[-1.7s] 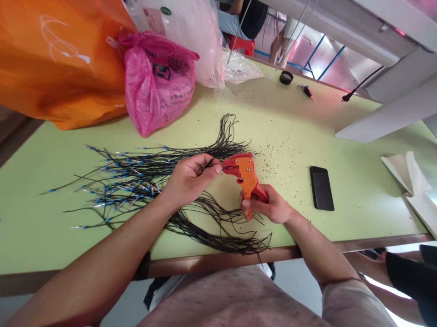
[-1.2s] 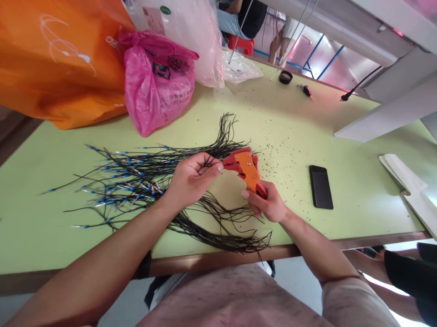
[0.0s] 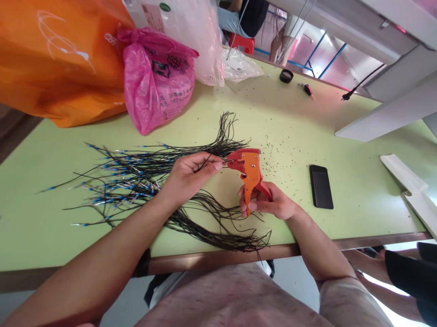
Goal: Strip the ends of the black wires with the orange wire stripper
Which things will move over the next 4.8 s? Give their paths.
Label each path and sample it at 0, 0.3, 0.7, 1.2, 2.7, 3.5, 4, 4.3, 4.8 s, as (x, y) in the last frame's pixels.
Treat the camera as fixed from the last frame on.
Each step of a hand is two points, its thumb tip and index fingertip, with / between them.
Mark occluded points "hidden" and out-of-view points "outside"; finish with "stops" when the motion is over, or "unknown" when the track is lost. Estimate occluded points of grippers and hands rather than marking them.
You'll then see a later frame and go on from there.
orange wire stripper: (251, 173) (250, 175) (249, 174) (252, 169) (284, 163) (282, 165) (275, 164) (265, 168) (254, 176)
thin black wire: (207, 162) (207, 162) (207, 163) (209, 161) (221, 174) (219, 177) (216, 173) (210, 166) (205, 165)
left hand: (224, 167)/(222, 166) (225, 169)/(221, 170) (224, 168)/(220, 171) (228, 166)/(222, 162) (235, 175)/(227, 169) (238, 187)/(227, 181) (234, 177)/(224, 182) (226, 177)/(217, 171) (226, 171)/(216, 170)
right hand: (249, 209)/(242, 197) (246, 208)/(242, 200) (242, 202)/(247, 203) (245, 197)/(240, 194) (259, 188)/(256, 175) (253, 195)/(251, 180) (252, 195)/(248, 181) (259, 204)/(253, 194) (255, 214)/(245, 202)

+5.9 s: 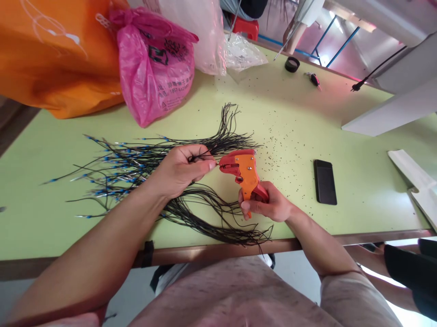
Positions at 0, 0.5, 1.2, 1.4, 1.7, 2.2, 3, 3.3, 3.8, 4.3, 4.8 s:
orange wire stripper: (248, 175) (248, 174) (249, 174) (247, 176) (246, 178) (247, 177) (245, 178) (244, 179) (247, 178) (249, 174) (280, 157)
thin black wire: (203, 158) (204, 157) (206, 160) (204, 159) (203, 160) (202, 159) (202, 159) (202, 160) (203, 159) (204, 156) (215, 157)
left hand: (225, 167)/(206, 167) (223, 168)/(209, 166) (226, 168)/(218, 165) (224, 167)/(218, 165) (225, 172)/(213, 168) (229, 173)/(209, 170) (226, 172)/(208, 170) (226, 172)/(209, 170) (226, 172)/(208, 170) (227, 168)/(214, 166) (223, 164)/(219, 155)
right hand: (241, 207)/(242, 204) (238, 201)/(248, 204) (245, 211)/(232, 187) (246, 213)/(231, 187) (243, 211)/(234, 198) (243, 207)/(237, 201) (245, 212)/(232, 199) (242, 212)/(233, 201) (242, 207)/(237, 200) (245, 202)/(240, 199) (264, 181)/(257, 170)

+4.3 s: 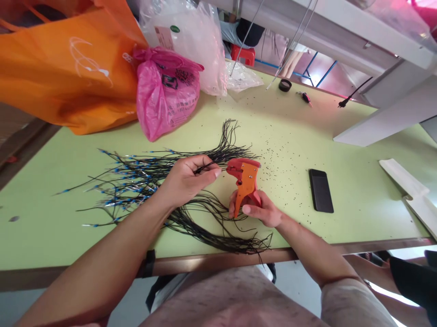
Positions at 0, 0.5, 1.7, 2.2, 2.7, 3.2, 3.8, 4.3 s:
orange wire stripper: (247, 182) (275, 166) (272, 168) (255, 187) (239, 221) (265, 170) (260, 173) (259, 171)
thin black wire: (206, 166) (216, 167) (225, 175) (219, 168) (214, 164) (225, 173) (226, 178) (223, 184)
left hand: (227, 176)/(215, 175) (224, 173)/(220, 165) (233, 178)/(224, 176) (232, 170)/(221, 169) (226, 165)/(217, 161) (237, 177)/(226, 174) (240, 178)/(230, 180) (229, 184)/(229, 188)
right hand: (243, 207)/(239, 206) (261, 188)/(255, 178) (249, 187)/(249, 182) (249, 202)/(244, 197) (253, 227)/(245, 220) (257, 196)/(253, 188) (242, 195)/(241, 189) (243, 197)/(240, 189)

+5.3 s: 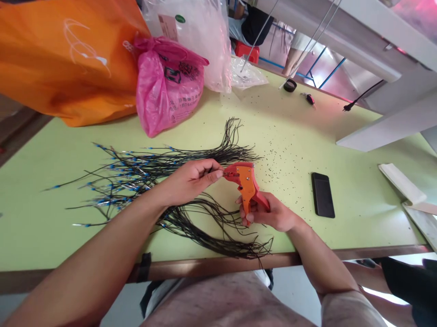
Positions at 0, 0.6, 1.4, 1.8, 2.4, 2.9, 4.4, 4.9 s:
orange wire stripper: (247, 185) (248, 184) (278, 167) (275, 168) (279, 170) (281, 165) (284, 159) (284, 160)
thin black wire: (212, 171) (212, 172) (219, 165) (226, 174) (229, 187) (219, 180) hidden hidden
left hand: (228, 175)/(222, 179) (228, 176)/(220, 181) (229, 168)/(229, 163) (237, 177)/(231, 176) (239, 191)/(235, 191) (245, 221)/(248, 200) (237, 172)/(236, 170) (229, 172)/(225, 173)
right hand: (246, 219)/(240, 207) (241, 211)/(243, 209) (264, 189)/(257, 183) (258, 191)/(255, 184) (260, 195)/(256, 184) (263, 183)/(261, 177) (268, 176)/(266, 173) (266, 178)/(265, 174)

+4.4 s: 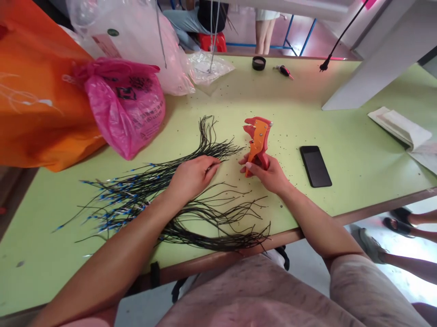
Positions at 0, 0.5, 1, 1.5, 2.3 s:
orange wire stripper: (258, 142) (258, 142) (252, 146) (238, 162) (231, 170)
thin black wire: (210, 166) (213, 167) (205, 168) (203, 164) (198, 162)
left hand: (219, 167)/(219, 165) (213, 169)/(211, 171) (211, 169)/(210, 165) (211, 163)/(207, 169) (206, 164)/(200, 166)
right hand: (244, 163)/(246, 161) (243, 165)/(245, 162) (241, 173)/(241, 168) (237, 188)/(234, 182) (235, 201)/(232, 194)

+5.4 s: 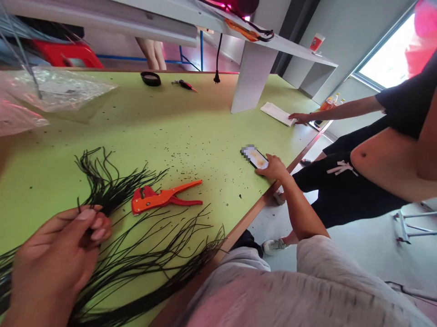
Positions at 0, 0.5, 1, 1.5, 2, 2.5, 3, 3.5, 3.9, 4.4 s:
black smartphone: (255, 158) (211, 125) (187, 137) (187, 138) (183, 140) (183, 141) (185, 142) (218, 151) (234, 157) (231, 159)
thin black wire: (82, 213) (79, 215) (82, 212) (80, 212) (82, 213) (84, 212) (85, 212) (87, 214) (97, 215) (82, 215)
left hand: (111, 210)/(89, 220) (117, 213)/(86, 220) (115, 212)/(92, 215) (111, 214)/(91, 213) (113, 211)/(95, 213) (113, 211)/(94, 213) (116, 211)/(96, 213) (118, 213)/(101, 213) (116, 209)/(107, 212) (106, 213)/(101, 211)
right hand: (257, 171)/(265, 156) (221, 129)/(211, 139) (198, 153)/(190, 137) (193, 162)/(189, 143) (192, 166)/(187, 144) (193, 166)/(187, 145) (194, 165)/(187, 143) (219, 142)/(219, 154) (236, 152)/(241, 156) (186, 204)/(175, 190)

